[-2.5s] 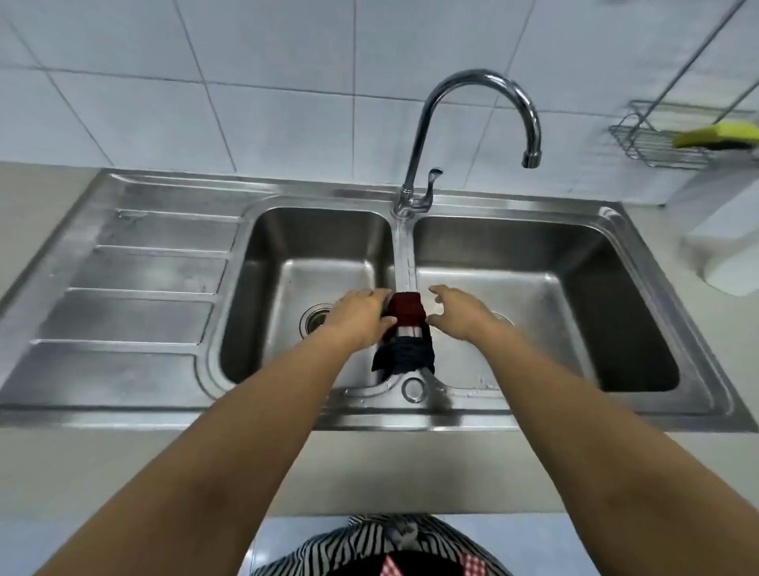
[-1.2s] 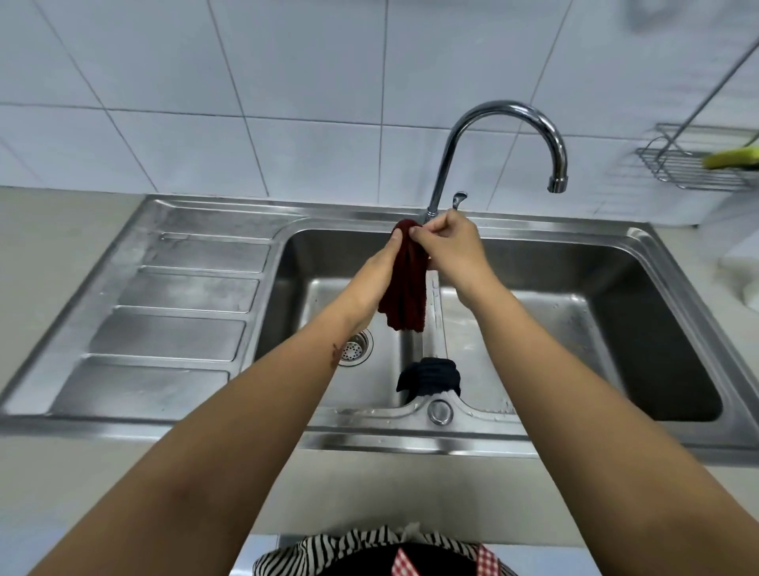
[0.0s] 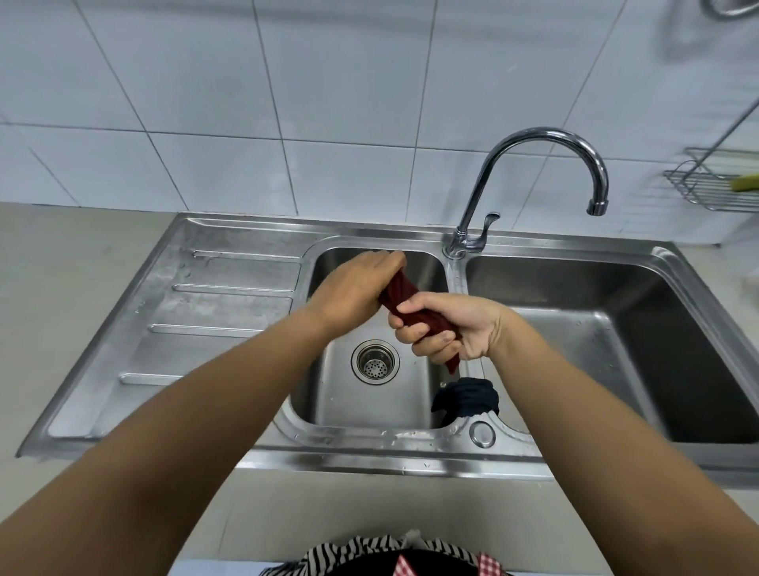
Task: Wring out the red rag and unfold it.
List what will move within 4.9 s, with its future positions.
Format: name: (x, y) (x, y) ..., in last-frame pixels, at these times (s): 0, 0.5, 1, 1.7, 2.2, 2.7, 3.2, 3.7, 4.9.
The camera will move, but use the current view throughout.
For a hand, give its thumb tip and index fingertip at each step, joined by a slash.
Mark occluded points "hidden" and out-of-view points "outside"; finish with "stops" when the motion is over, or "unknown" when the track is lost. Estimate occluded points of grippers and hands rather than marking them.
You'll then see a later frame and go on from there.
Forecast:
red rag: (412, 305) (398, 304) (407, 302) (399, 295) (399, 294) (395, 312) (409, 300) (411, 292) (389, 290)
left hand: (381, 285)/(395, 272) (378, 303)/(371, 301) (420, 332)/(397, 327) (368, 299)/(373, 274) (372, 269)/(379, 253) (364, 309)/(366, 312) (416, 333)/(398, 323) (429, 318)/(410, 322) (363, 270)/(362, 265)
right hand: (394, 316)/(399, 325) (406, 325)/(419, 326) (413, 294)/(416, 286) (397, 307)/(394, 309) (383, 325)/(382, 323) (404, 321)/(411, 317) (422, 291)/(421, 287) (421, 291)/(422, 281) (383, 321)/(407, 318)

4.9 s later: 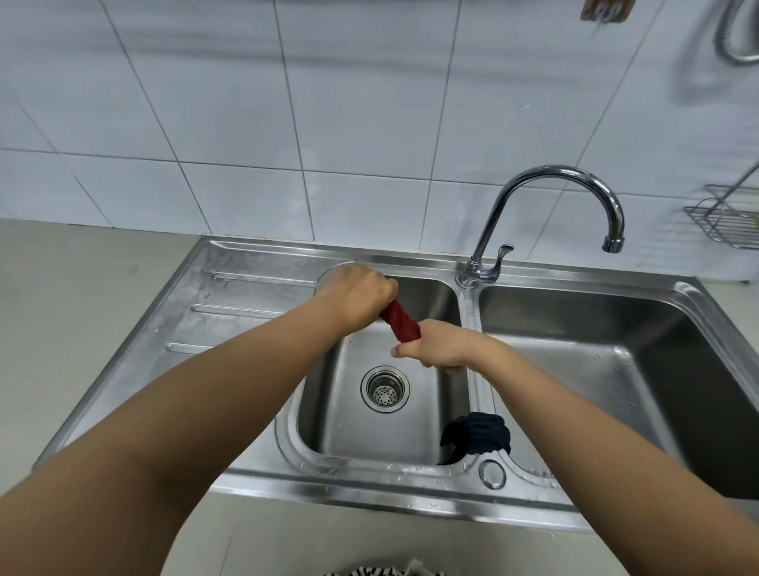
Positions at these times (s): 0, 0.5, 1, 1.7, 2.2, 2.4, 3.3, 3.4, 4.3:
red rag: (400, 321) (418, 334) (420, 319) (407, 300) (406, 305) (410, 302) (399, 301) (396, 301) (418, 322)
left hand: (374, 299)/(374, 295) (401, 351)/(393, 352) (439, 353)/(414, 353) (405, 316)/(390, 318) (392, 300)/(373, 300) (398, 308)/(386, 289) (398, 271)/(385, 250) (400, 274)/(389, 246) (397, 269)/(392, 275)
right hand: (393, 352)/(416, 350) (426, 328)/(433, 321) (422, 306)/(426, 299) (415, 317)/(425, 284) (424, 290)/(434, 293) (418, 288)/(429, 289) (420, 276)/(429, 272) (422, 274)/(429, 270) (429, 253)/(435, 254)

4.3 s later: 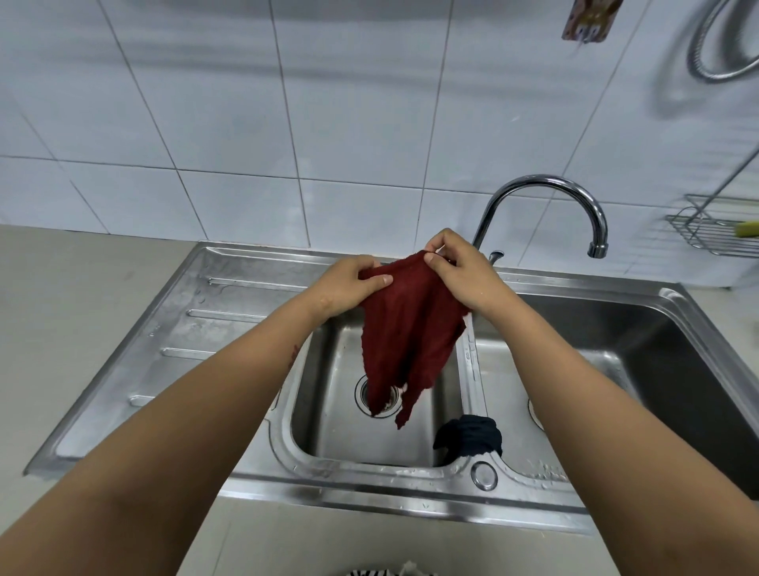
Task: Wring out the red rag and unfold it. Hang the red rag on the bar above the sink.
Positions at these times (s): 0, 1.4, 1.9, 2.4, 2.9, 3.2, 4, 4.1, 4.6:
red rag: (410, 324) (389, 275) (398, 315) (397, 301) (318, 241) (241, 180) outside outside (205, 20)
left hand: (390, 273)/(385, 279) (307, 222)/(311, 219) (307, 258)/(299, 264) (298, 238)/(295, 247) (217, 179)/(218, 174) (125, 86)/(122, 77) outside outside outside
right hand: (420, 258)/(426, 258) (484, 256)/(476, 244) (485, 269)/(478, 260) (488, 262)/(486, 259) (425, 202)/(433, 199) (345, 123)/(346, 119) outside outside outside

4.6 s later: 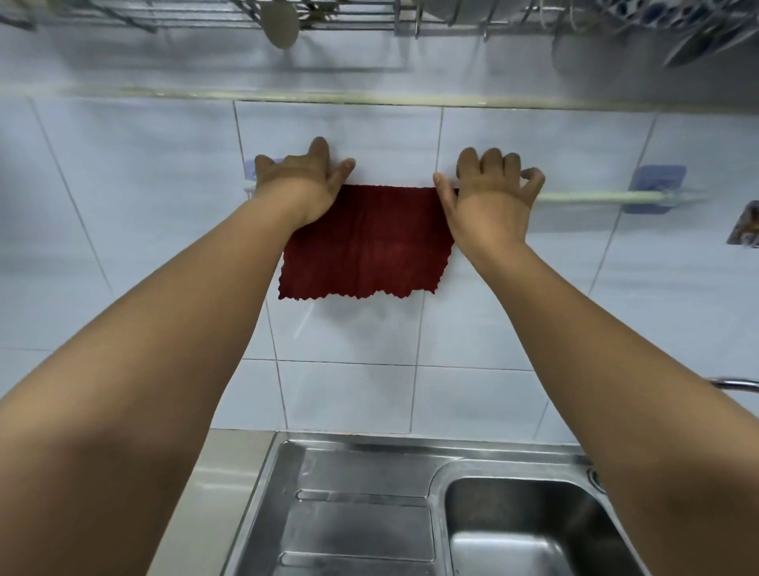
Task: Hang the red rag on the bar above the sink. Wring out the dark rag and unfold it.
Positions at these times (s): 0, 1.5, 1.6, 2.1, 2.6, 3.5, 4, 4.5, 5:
red rag: (370, 240) (371, 237) (371, 238) (370, 243) (370, 243) (368, 241) (369, 269) stops
left hand: (344, 158)/(317, 167) (309, 247)/(288, 253) (308, 254)/(291, 263) (277, 272)/(273, 282) (268, 275)/(273, 292) (264, 285)/(267, 299) (309, 366)/(305, 379) outside outside
right hand: (445, 176)/(466, 176) (429, 268)/(445, 280) (432, 270)/(452, 287) (452, 289)/(460, 299) (454, 295)/(461, 300) (461, 297)/(458, 305) (479, 375)/(471, 381) outside outside

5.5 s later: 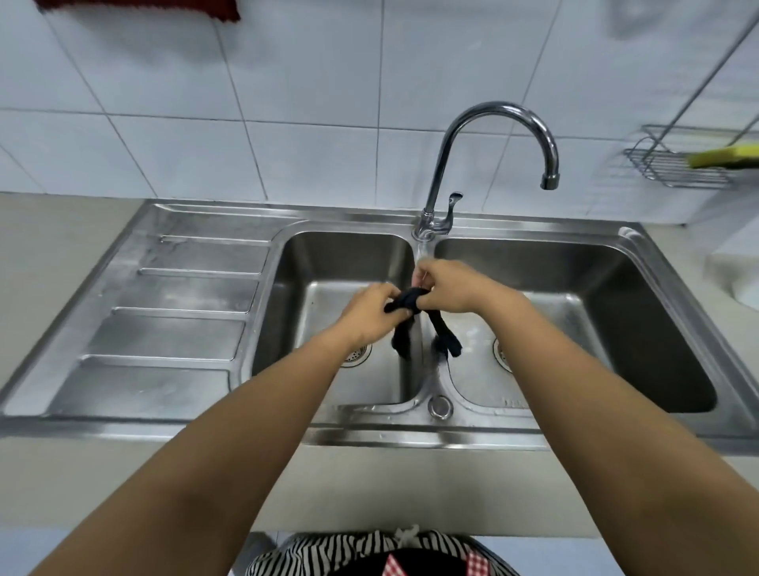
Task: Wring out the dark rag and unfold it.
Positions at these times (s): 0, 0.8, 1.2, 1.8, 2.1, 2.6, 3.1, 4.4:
dark navy rag: (417, 314) (379, 246) (384, 253) (382, 239) (378, 244) (386, 275) (384, 252) (370, 246)
left hand: (408, 312)/(401, 303) (392, 216)/(399, 227) (380, 206)/(402, 237) (365, 271)/(370, 218) (363, 249)/(368, 226) (366, 290)/(359, 289) (402, 285)/(375, 284) (352, 238)/(347, 234)
right hand: (418, 301)/(416, 288) (392, 212)/(394, 216) (396, 212)/(371, 245) (378, 244)/(379, 250) (367, 268)/(387, 270) (393, 285)/(405, 284) (385, 250)/(391, 246) (362, 279)/(385, 280)

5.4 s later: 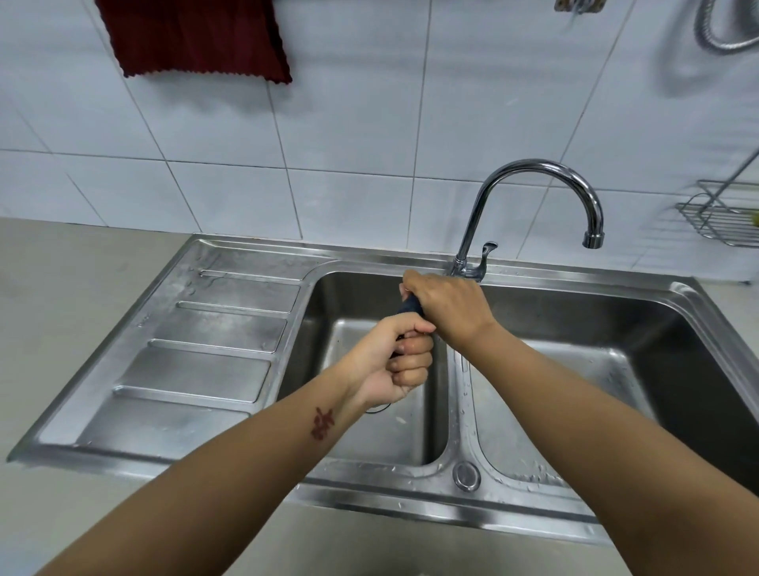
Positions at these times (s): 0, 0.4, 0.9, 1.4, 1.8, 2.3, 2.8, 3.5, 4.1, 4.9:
dark navy rag: (410, 305) (398, 316) (396, 322) (391, 321) (401, 316) (405, 296) (394, 282) (403, 311) (400, 290) (400, 284)
left hand: (433, 334)/(402, 340) (389, 338)/(387, 325) (360, 302)/(371, 286) (368, 313)/(367, 309) (410, 346)/(392, 336) (426, 314)/(409, 321) (373, 277)/(381, 293) (401, 268)/(394, 273) (367, 287)/(365, 289) (346, 256)/(333, 269)
right hand: (410, 297)/(411, 292) (410, 324)/(421, 312) (383, 331)/(376, 330) (399, 341)/(412, 341) (407, 308)/(412, 306) (408, 292)/(410, 284) (410, 280)/(415, 269) (401, 258)/(405, 259) (423, 233)/(427, 237) (470, 223)/(473, 229)

